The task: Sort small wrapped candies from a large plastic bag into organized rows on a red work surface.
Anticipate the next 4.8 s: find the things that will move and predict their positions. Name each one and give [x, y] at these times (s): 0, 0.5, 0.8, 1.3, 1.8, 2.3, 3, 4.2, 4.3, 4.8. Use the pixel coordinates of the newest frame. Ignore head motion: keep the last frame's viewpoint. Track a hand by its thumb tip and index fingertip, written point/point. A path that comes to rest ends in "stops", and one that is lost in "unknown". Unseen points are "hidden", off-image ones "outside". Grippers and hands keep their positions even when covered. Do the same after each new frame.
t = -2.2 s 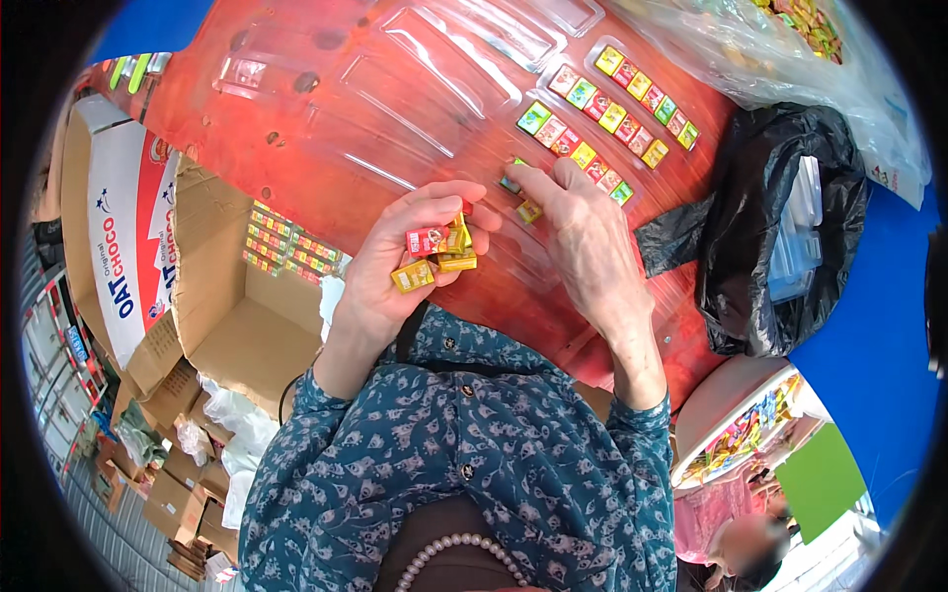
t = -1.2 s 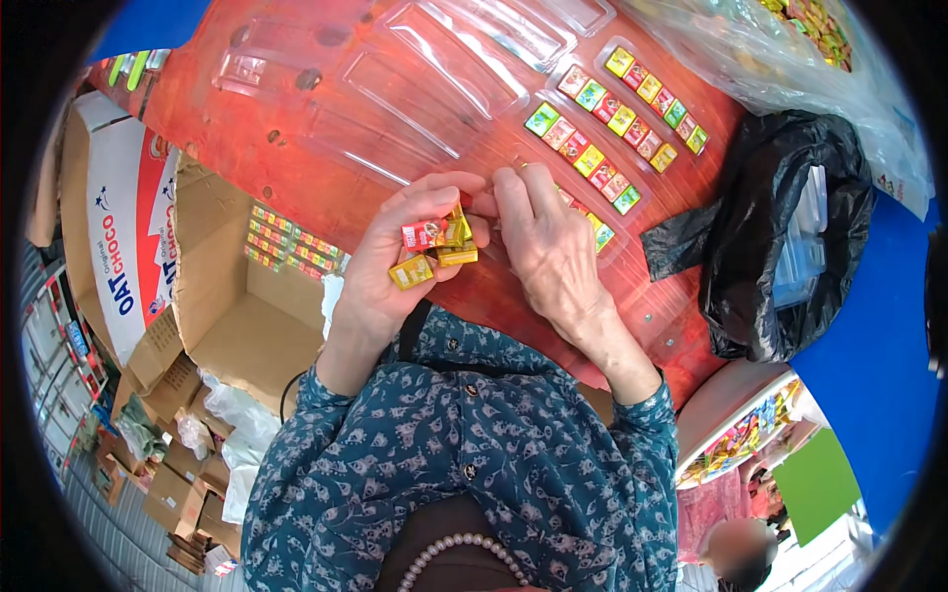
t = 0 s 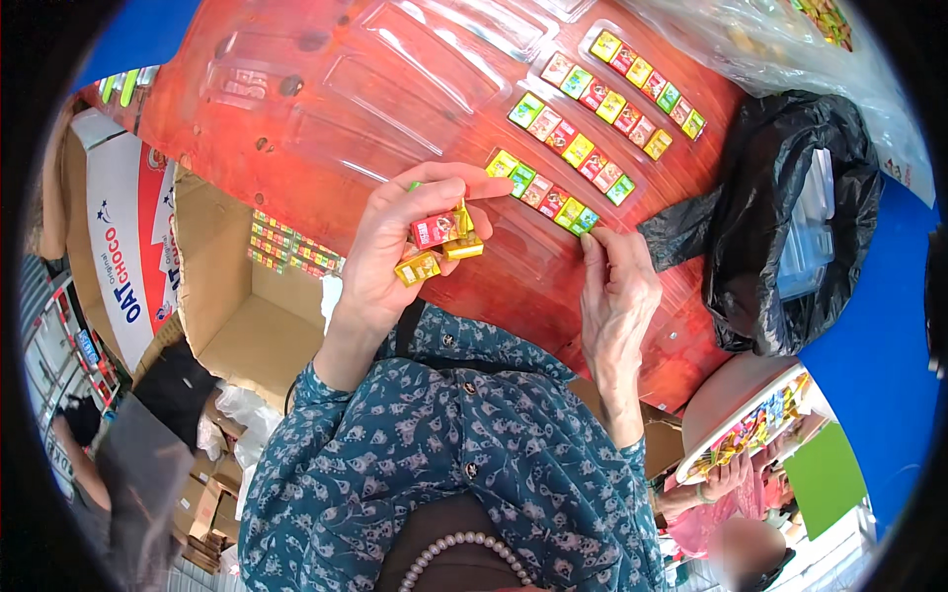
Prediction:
handful of wrapped candies: [440, 241] [438, 237] [455, 239] [450, 226] [462, 228] [496, 235] [471, 203] [460, 217] [457, 217] [473, 206]
red wrapped candy: hidden hidden hidden [639, 242] [619, 245] [623, 259] hidden hidden hidden hidden
left hand: [449, 179]/[479, 172] [446, 168]/[482, 165] [458, 173]/[499, 174] [445, 165]/[492, 173] [456, 164]/[502, 169] [491, 166]/[547, 181] [441, 142]/[515, 140] [423, 151]/[509, 141] [420, 151]/[507, 141] [455, 160]/[525, 154]
right hand: [592, 241]/[598, 235] [592, 235]/[601, 231] [639, 244]/[628, 214] [652, 238]/[649, 227] [631, 241]/[628, 224] [609, 258]/[601, 248] [591, 272]/[601, 258] [453, 288]/[475, 235] [455, 280]/[477, 228] [476, 273]/[483, 247]

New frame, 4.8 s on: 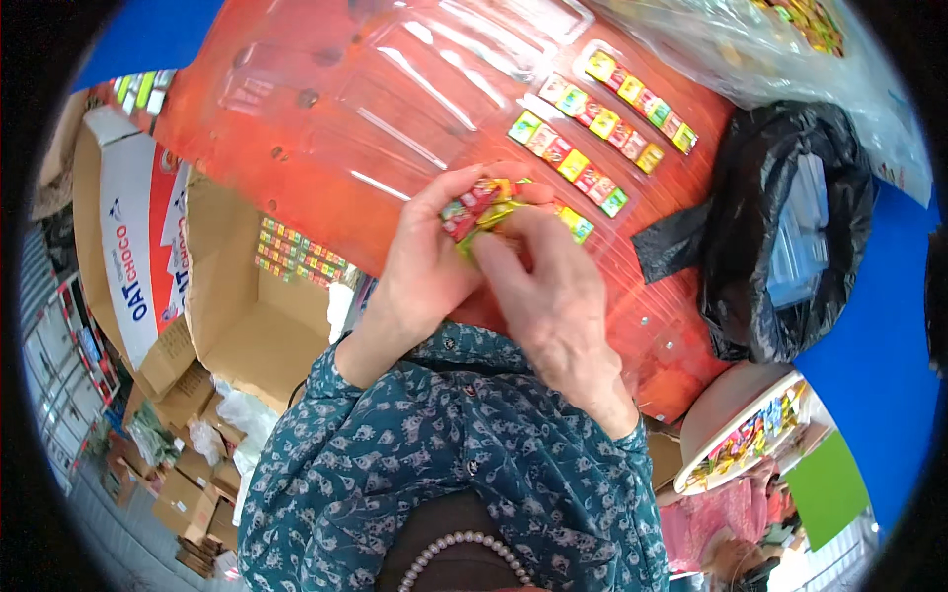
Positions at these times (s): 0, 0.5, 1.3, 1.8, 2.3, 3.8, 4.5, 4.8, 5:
handful of wrapped candies: [481, 212] [509, 202] [477, 180] [425, 183] [390, 268] [392, 316] [396, 303] stops
red wrapped candy: hidden [661, 267] [635, 261] hidden hidden [454, 269] [465, 260] [447, 269] [430, 277]
golden yellow wrapped candy: [546, 268] [546, 268] [546, 268] [549, 264] [522, 256] hidden [494, 272] [474, 268] [457, 272]
pinkish red wrapped candy: hidden [630, 244] [592, 237] stops
left hand: [467, 173]/[526, 169] [490, 151]/[539, 157] [450, 132]/[506, 134] [389, 135]/[445, 126] [364, 228]/[414, 222] [385, 279]/[415, 275] [384, 264]/[414, 254] [390, 264]/[419, 256] [385, 262]/[422, 259]
right hand: [484, 267]/[489, 245] [634, 240]/[650, 237] [615, 228]/[625, 226] [553, 259]/[577, 258] [513, 263]/[519, 254] [456, 285]/[460, 265] [494, 294]/[499, 290] [482, 287]/[487, 280] [483, 292]/[488, 282]

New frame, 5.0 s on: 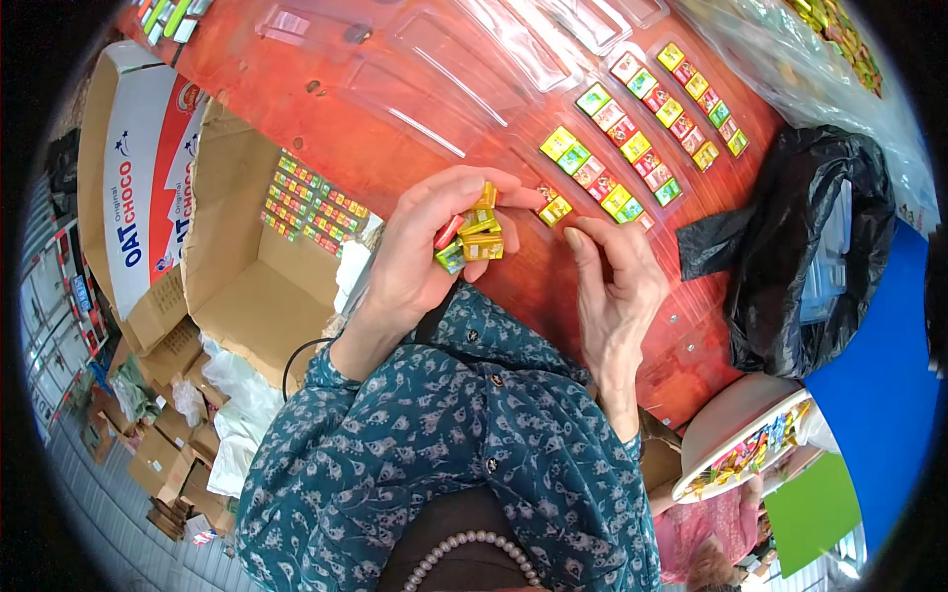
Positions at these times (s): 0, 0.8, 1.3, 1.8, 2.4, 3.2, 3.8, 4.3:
handful of wrapped candies: [471, 234] [483, 249] [491, 237] [485, 230] [482, 234] [475, 242] [478, 261] [466, 244]
red wrapped candy: hidden [609, 234] [569, 223] [560, 219] stops
yellow-green wrapped candy: hidden hidden hidden hidden hidden [492, 252] [569, 245] [569, 237]
left hand: [468, 173]/[512, 180] [492, 196]/[532, 209] [500, 183]/[537, 186] [490, 179]/[527, 184] [486, 177]/[527, 189] [470, 186]/[524, 192] [487, 217]/[525, 219] [471, 193]/[506, 189]
right hand: [574, 235]/[583, 223] [615, 246]/[622, 241] [587, 235]/[597, 236] [581, 226]/[588, 218] [580, 233]/[589, 225] [561, 242]/[556, 222] [578, 262]/[583, 248] [588, 239]/[595, 235]

